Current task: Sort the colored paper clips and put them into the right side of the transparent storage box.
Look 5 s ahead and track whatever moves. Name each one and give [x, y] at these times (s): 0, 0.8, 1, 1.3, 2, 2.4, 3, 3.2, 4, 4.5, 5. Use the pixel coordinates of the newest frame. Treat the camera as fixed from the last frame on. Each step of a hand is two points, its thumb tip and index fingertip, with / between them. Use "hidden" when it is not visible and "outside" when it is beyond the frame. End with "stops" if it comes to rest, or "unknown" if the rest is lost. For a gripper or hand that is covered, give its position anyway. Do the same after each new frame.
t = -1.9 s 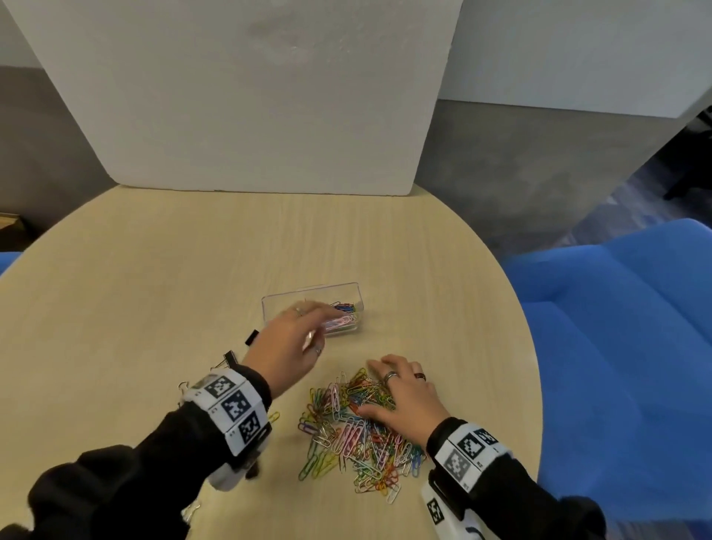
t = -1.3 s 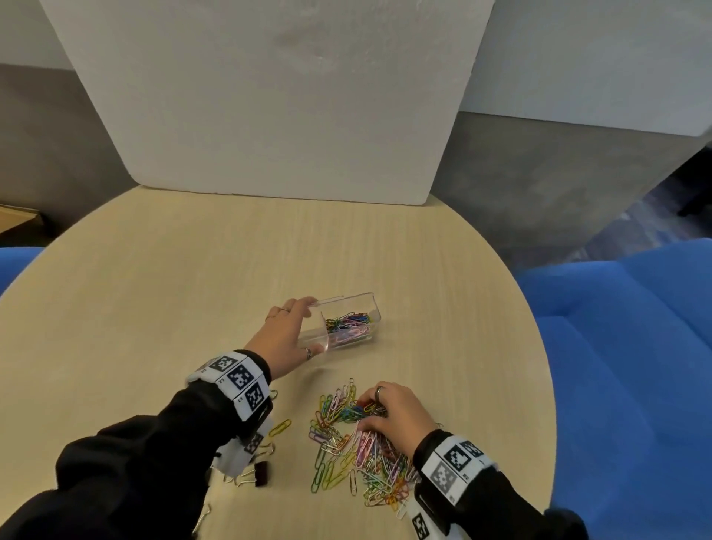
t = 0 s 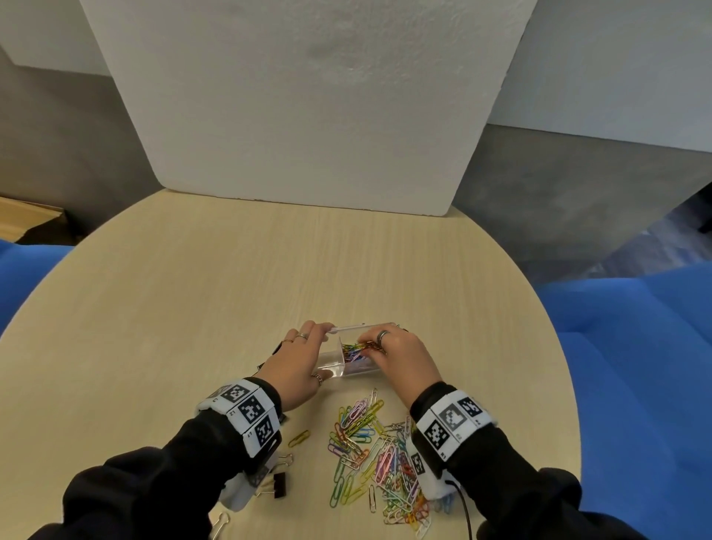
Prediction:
transparent storage box: [343, 352] [347, 352] [345, 352] [344, 350] [350, 335] [351, 335] [349, 336] [349, 338] stops
pile of colored paper clips: [384, 462] [384, 462] [384, 462] [384, 462] [386, 469] [385, 482] [395, 479] stops
bunch of colored paper clips: hidden hidden hidden hidden hidden hidden [370, 438] [374, 426] [366, 338] [362, 343] hidden
left hand: [333, 367]/[335, 321] [329, 366]/[336, 321] [331, 366]/[337, 322] [329, 366]/[336, 322] [329, 351]/[333, 310] [328, 352]/[333, 311] stops
right hand: [364, 347]/[357, 335] [380, 356]/[370, 350] [375, 355]/[368, 352] [357, 366]/[344, 346] [377, 428]/[374, 392] [359, 487]/[347, 423] [369, 438]/[365, 424] [374, 421]/[369, 410] [362, 335]/[360, 316] [369, 342]/[363, 326] [363, 349]/[362, 326]

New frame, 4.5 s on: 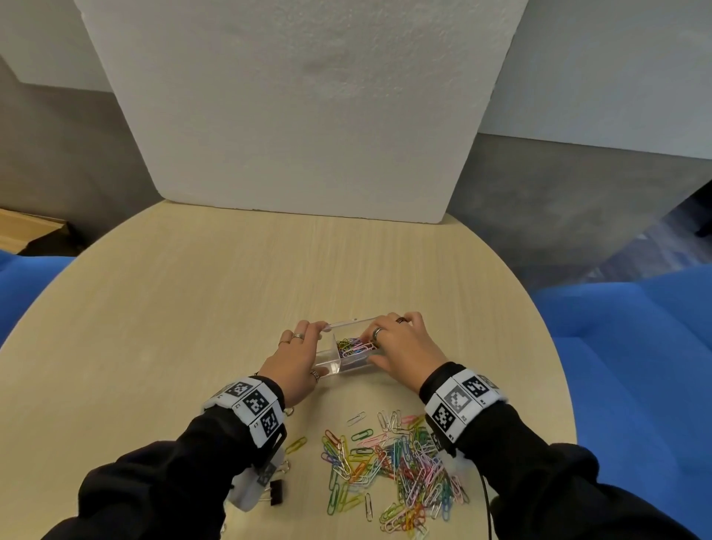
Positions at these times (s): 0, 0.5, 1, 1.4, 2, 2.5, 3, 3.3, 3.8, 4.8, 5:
transparent storage box: [339, 349] [341, 347] [345, 344] [347, 346] [347, 346] [347, 346] [347, 345] [347, 358] [342, 364] stops
pile of colored paper clips: [393, 470] [393, 470] [404, 460] [394, 489] [413, 479] [393, 477] [380, 467] stops
bunch of colored paper clips: hidden hidden hidden hidden hidden hidden [409, 435] [423, 413] [363, 338] hidden hidden
left hand: [325, 366]/[327, 322] [325, 363]/[328, 319] [325, 362]/[328, 319] [342, 357]/[334, 301] [380, 445]/[381, 423] [345, 327]/[346, 300] [344, 365]/[339, 325] [340, 376]/[339, 335] stops
right hand: [365, 348]/[359, 332] [358, 355]/[358, 332] [316, 482]/[311, 449] [398, 438]/[389, 413] [433, 431]/[420, 426] [379, 487]/[400, 429] [401, 443]/[398, 430] [411, 416]/[404, 414] [356, 343]/[348, 337] [358, 386]/[355, 355] [369, 365]/[360, 354]

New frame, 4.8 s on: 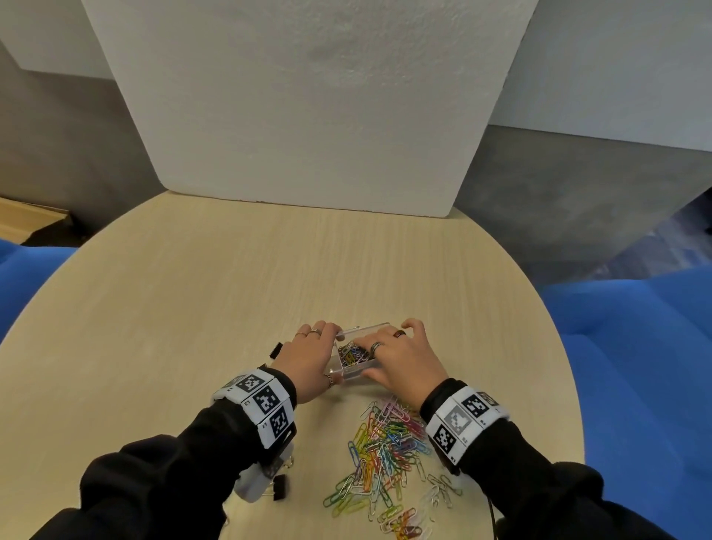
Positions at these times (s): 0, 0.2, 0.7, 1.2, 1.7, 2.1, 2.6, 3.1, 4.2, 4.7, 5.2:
transparent storage box: [345, 354] [344, 356] [345, 356] [344, 357] [345, 356] [348, 344] [348, 346] [348, 346] [348, 346] [351, 360] [340, 372]
pile of colored paper clips: [385, 463] [385, 463] [385, 463] [385, 463] [385, 463] [385, 463] [394, 458] [407, 450] [374, 473] stops
bunch of colored paper clips: hidden hidden hidden hidden hidden hidden hidden hidden [391, 447] [401, 414] [360, 360]
left hand: [345, 374]/[342, 331] [344, 375]/[343, 331] [344, 375]/[343, 332] [345, 375]/[344, 332] [345, 374]/[343, 332] [347, 362]/[343, 318] outside/[352, 494] [403, 499]/[385, 437] [348, 329]/[342, 294] [344, 367]/[347, 326] [342, 376]/[348, 334]
right hand: [362, 382]/[359, 351] [374, 361]/[365, 350] [359, 368]/[351, 347] [371, 367]/[373, 358] [374, 386]/[374, 362] [376, 346]/[371, 323] outside [439, 411]/[437, 385] [378, 460]/[372, 423] [388, 414]/[383, 403] [364, 351]/[358, 342]

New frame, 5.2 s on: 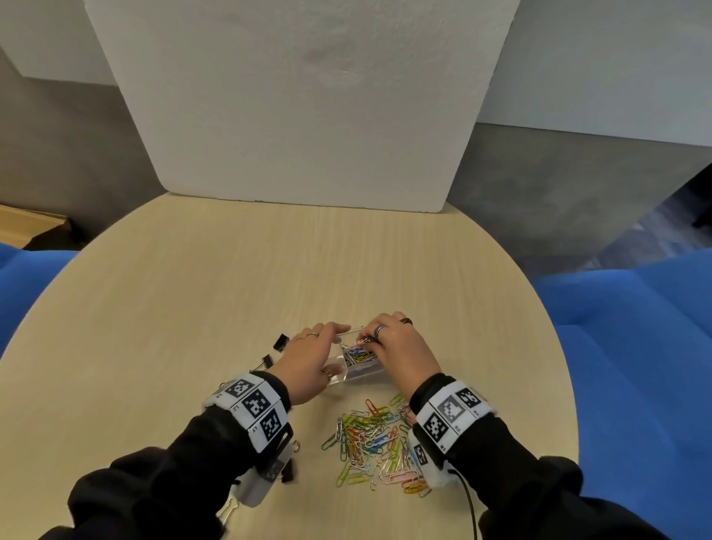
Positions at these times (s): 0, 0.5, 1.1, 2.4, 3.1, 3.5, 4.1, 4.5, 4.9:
pile of colored paper clips: [375, 445] [375, 445] [375, 445] [375, 445] [395, 440] [393, 441] [377, 450] [382, 446] [382, 446]
bunch of colored paper clips: hidden hidden hidden hidden hidden hidden [389, 422] [400, 397] [381, 343]
left hand: [344, 362]/[349, 322] [345, 360]/[350, 321] [345, 361]/[350, 321] [354, 387]/[354, 358] [378, 451]/[354, 395] [369, 406]/[386, 379] [369, 371]/[352, 316] [339, 373]/[350, 322] [340, 376]/[350, 323]
right hand: [365, 338]/[359, 330] [352, 378]/[348, 359] [362, 375]/[367, 358] [415, 403]/[410, 406] [427, 459]/[445, 430] [390, 437]/[400, 389] [378, 419]/[376, 405] [389, 397]/[386, 386] [378, 346]/[376, 336]

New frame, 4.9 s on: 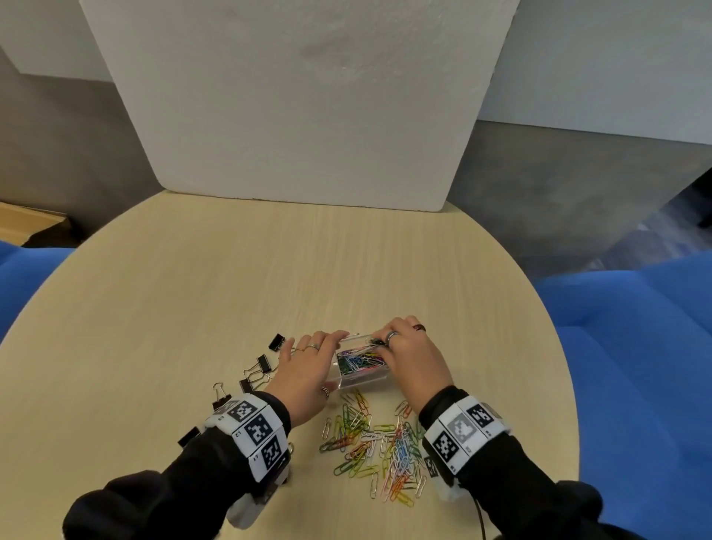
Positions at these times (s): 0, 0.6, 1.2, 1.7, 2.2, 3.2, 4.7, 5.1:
transparent storage box: [345, 363] [345, 361] [348, 348] stops
left hand: [336, 377]/[346, 323] [335, 376]/[346, 323] [327, 363]/[346, 312] [329, 365]/[347, 313] [328, 364]/[347, 313] [334, 364]/[347, 313] [355, 484]/[345, 420] [368, 442]/[344, 387]
right hand: [374, 347]/[372, 337] [377, 372]/[374, 361] [344, 440]/[329, 421] [381, 424]/[367, 380] [374, 501]/[364, 409] [375, 378]/[373, 373] [400, 511]/[407, 456] [402, 397]/[415, 355]

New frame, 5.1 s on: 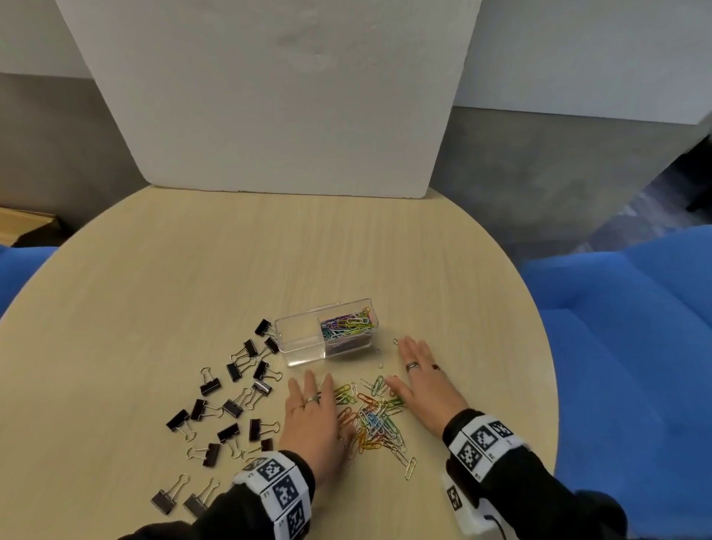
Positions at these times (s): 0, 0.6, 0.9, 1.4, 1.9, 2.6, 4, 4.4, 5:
pile of colored paper clips: [370, 418] [366, 417] [373, 409] [361, 409] [356, 413] [350, 415] [350, 415] [350, 415] [357, 415]
bunch of colored paper clips: hidden hidden hidden hidden hidden [365, 403] [343, 327] hidden hidden
left hand: [352, 418]/[329, 368] [354, 440]/[313, 370] [359, 418]/[350, 364] [334, 411]/[334, 360] [317, 404]/[321, 352] [345, 336]/[347, 297] [312, 348]/[338, 294] [318, 347]/[337, 294] [349, 455]/[338, 389]
right hand: [385, 375]/[398, 335] [395, 468]/[393, 399] [377, 420]/[394, 363] [361, 443]/[379, 370] [351, 451]/[365, 369] [361, 402]/[355, 389] [352, 347]/[351, 330] [359, 337]/[364, 321] [366, 455]/[372, 400]

